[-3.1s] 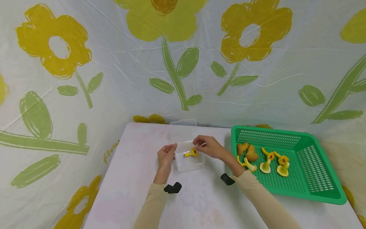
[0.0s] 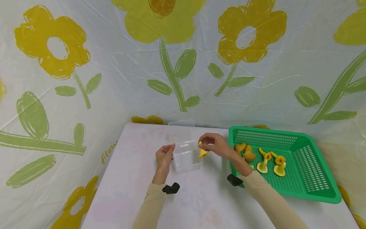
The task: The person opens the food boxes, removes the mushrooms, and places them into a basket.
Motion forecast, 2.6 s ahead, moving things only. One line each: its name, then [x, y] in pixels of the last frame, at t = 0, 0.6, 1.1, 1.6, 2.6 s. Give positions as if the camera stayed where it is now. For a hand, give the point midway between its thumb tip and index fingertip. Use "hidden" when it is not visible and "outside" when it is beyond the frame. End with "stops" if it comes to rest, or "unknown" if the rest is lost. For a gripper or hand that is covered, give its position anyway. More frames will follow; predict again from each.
small yellow mushroom: [202, 151] [224, 149] [242, 152] [256, 161] [259, 169]
right hand: [205, 145] [229, 142] [247, 146] [260, 155] [260, 164]

